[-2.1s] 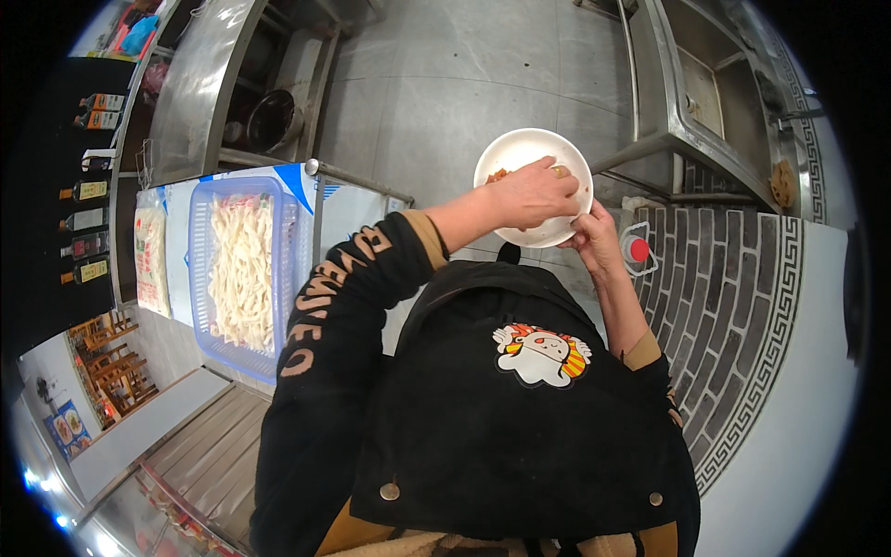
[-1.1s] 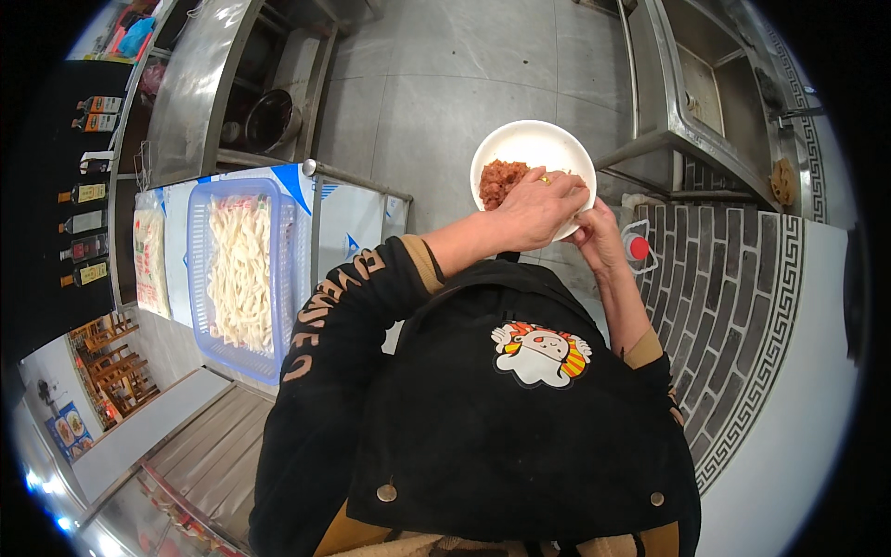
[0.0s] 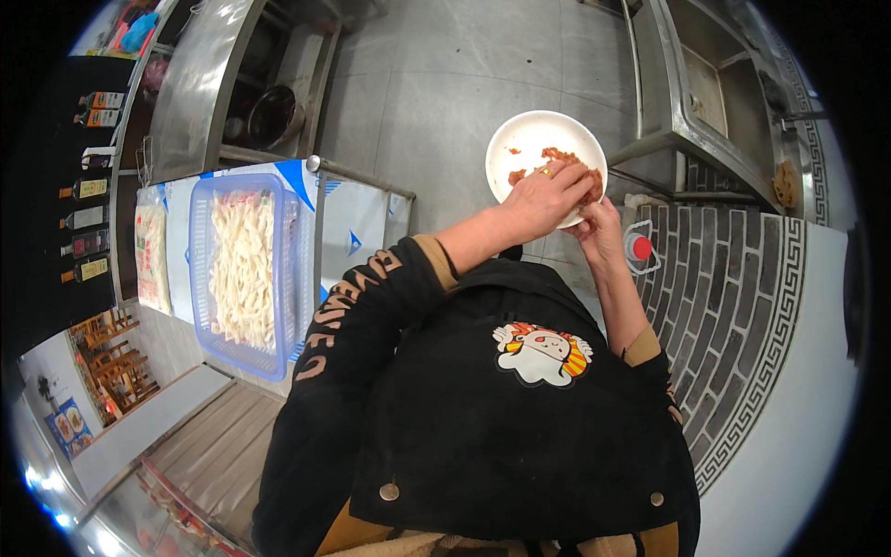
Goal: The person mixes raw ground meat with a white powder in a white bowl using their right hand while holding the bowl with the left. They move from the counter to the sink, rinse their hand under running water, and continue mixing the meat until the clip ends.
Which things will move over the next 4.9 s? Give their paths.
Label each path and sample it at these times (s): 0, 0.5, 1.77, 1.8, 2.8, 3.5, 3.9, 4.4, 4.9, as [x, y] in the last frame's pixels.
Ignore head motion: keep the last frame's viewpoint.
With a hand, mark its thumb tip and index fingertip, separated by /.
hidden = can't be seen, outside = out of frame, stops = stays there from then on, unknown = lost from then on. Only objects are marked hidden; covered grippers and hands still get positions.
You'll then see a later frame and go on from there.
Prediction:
white bowl: [546, 170] [547, 177] [557, 161] [557, 158] [589, 34] [689, 60] [710, 91] [718, 93] [718, 110]
raw ground meat: [561, 170] [557, 186] [564, 146] [570, 146] [589, 32] [703, 64] [712, 87] [728, 84] [712, 105]
left hand: [568, 206]/[589, 187] [577, 212]/[588, 196] [581, 164]/[590, 132] [589, 166]/[603, 135] [580, 17]/[583, 4] [696, 71]/[714, 75] [703, 83]/[727, 95] [717, 79]/[737, 94] [750, 99]/[750, 110]
right hand: [583, 209]/[577, 185] [588, 213]/[580, 189] [597, 195]/[587, 172] [597, 192]/[587, 169] [614, 65]/[613, 56] [700, 88]/[701, 85] [714, 114]/[714, 114] [717, 106]/[719, 112] [712, 116]/[715, 126]

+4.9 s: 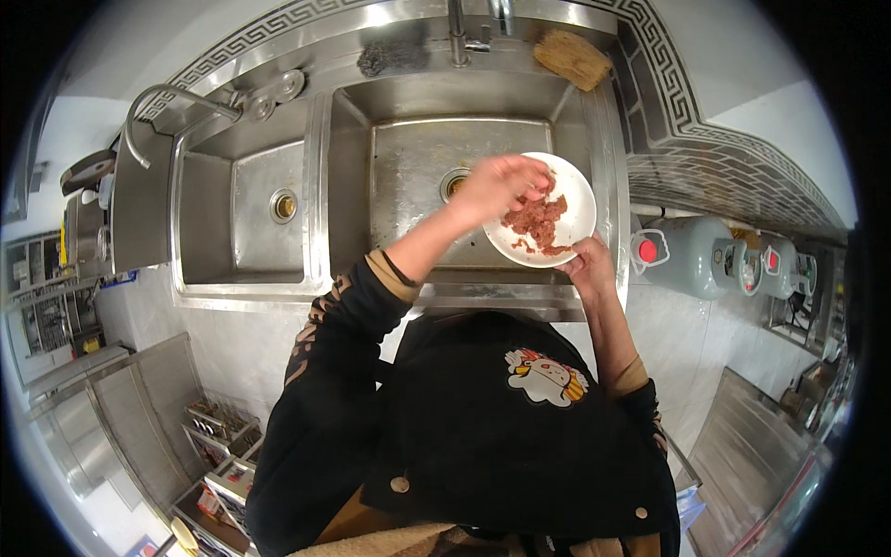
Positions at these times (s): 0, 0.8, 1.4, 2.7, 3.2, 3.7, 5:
left hand: [535, 177]/[543, 170] [520, 135]/[523, 137] [478, 28]/[480, 30] [478, 35]/[482, 36] [477, 39]/[483, 39] [474, 72]/[479, 85] [532, 212]/[554, 196]

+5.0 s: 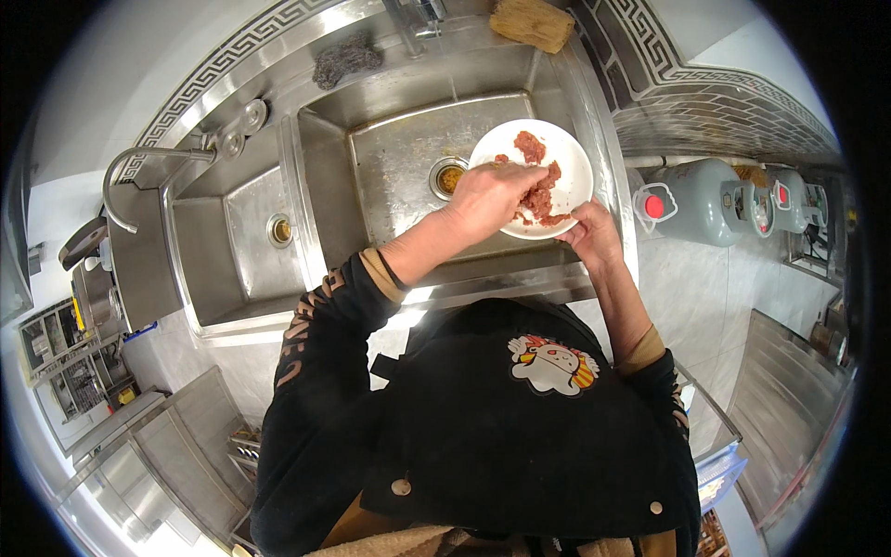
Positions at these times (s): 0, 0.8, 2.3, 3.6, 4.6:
left hand: [520, 194]/[540, 173] [551, 212]/[565, 194] [466, 90]/[471, 102] [518, 200]/[535, 173] [556, 216]/[562, 204]

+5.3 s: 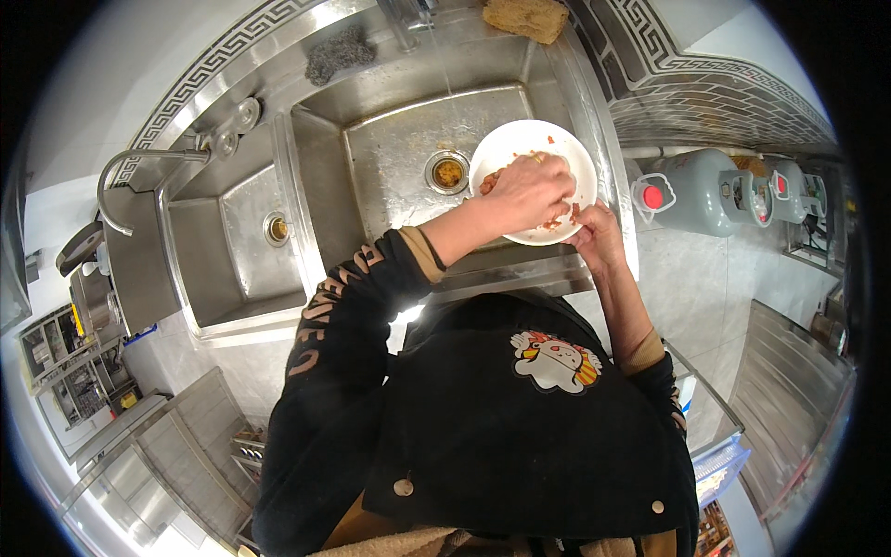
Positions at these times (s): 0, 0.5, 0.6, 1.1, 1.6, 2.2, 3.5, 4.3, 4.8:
raw ground meat: [521, 184] [536, 181] [535, 183] [554, 182] [538, 182] [547, 206] [544, 203] [538, 179] [537, 181]
left hand: [561, 209]/[564, 193] [526, 203]/[548, 161] [517, 207]/[537, 161] [537, 212]/[565, 191] [551, 160]/[541, 136] [569, 228]/[571, 217] [562, 186]/[563, 178] [545, 188]/[552, 176] [534, 214]/[525, 187]

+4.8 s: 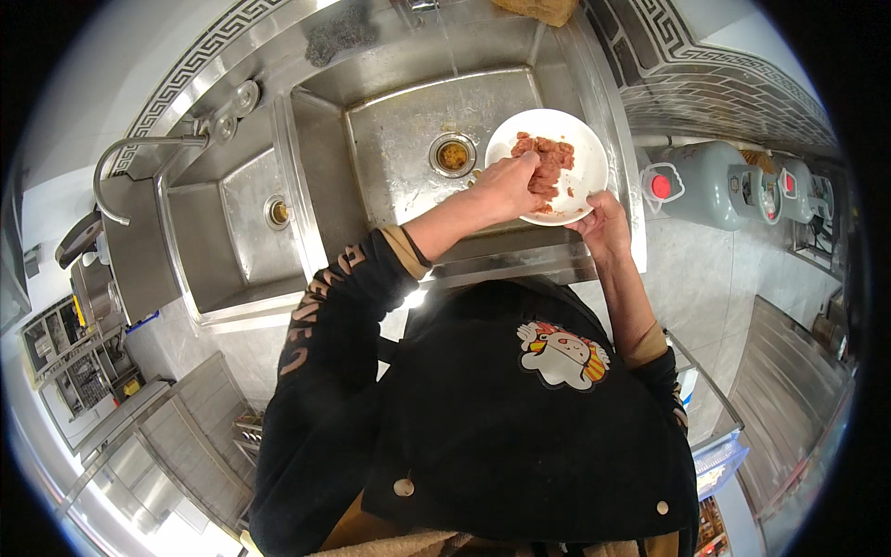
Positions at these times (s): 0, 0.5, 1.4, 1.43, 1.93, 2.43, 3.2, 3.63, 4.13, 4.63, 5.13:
white bowl: [547, 167] [543, 175] [550, 172] [550, 171] [559, 170] [574, 161] [556, 173] [549, 177] [593, 188] [557, 186] [565, 176]
raw ground meat: [546, 166] [541, 147] [562, 163] [563, 163] [566, 162] [574, 157] [572, 174] [566, 171] [593, 193] [572, 189] [579, 180]
left hand: [542, 200]/[533, 171] [551, 177]/[556, 166] [565, 191]/[563, 185] [566, 191]/[564, 185] [554, 182]/[554, 176] [441, 41]/[448, 49] [567, 192]/[574, 161] [578, 177]/[584, 160] [584, 208]/[596, 171] [588, 195]/[598, 159] [579, 173]/[577, 137]
right hand: [590, 198]/[577, 184] [594, 202]/[581, 186] [599, 205]/[592, 189] [599, 206]/[592, 190] [606, 202]/[599, 186] [619, 200]/[615, 186] [604, 203]/[596, 190] [600, 208]/[590, 192] [630, 227]/[622, 211] [609, 213]/[598, 193] [614, 201]/[598, 177]

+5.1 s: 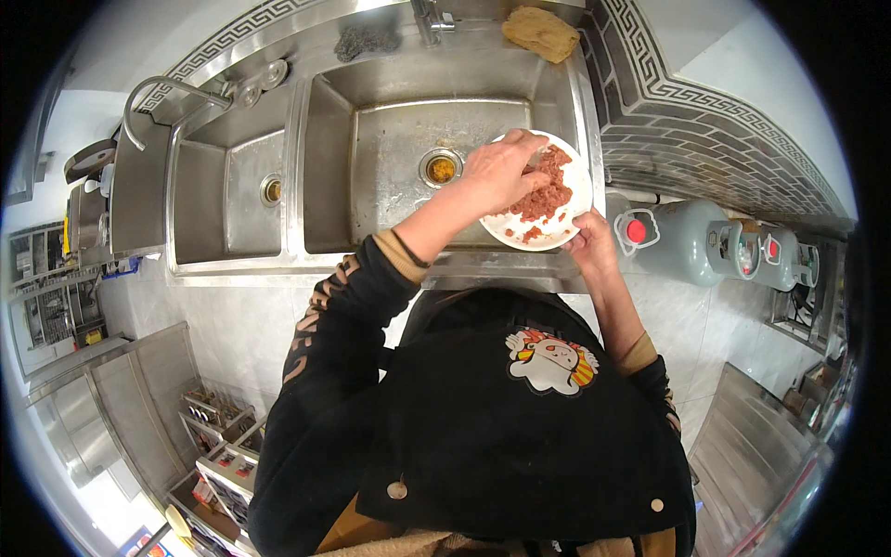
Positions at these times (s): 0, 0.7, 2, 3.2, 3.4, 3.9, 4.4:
white bowl: [533, 191] [545, 194] [560, 190] [548, 190] [545, 187] [534, 202] [548, 203]
raw ground meat: [543, 191] [536, 196] [544, 205] [541, 202] [558, 209] [556, 229] [557, 224]
left hand: [543, 184]/[547, 152] [541, 205]/[548, 195] [548, 210]/[552, 179] [541, 211]/[542, 178] [556, 195]/[539, 162] [549, 226]/[574, 211] [534, 233]/[552, 228]
right hand: [577, 218]/[565, 197] [585, 227]/[575, 207] [596, 226]/[588, 204] [584, 220]/[576, 209] [580, 218]/[573, 207] [579, 231]/[570, 220] [585, 238]/[578, 219]

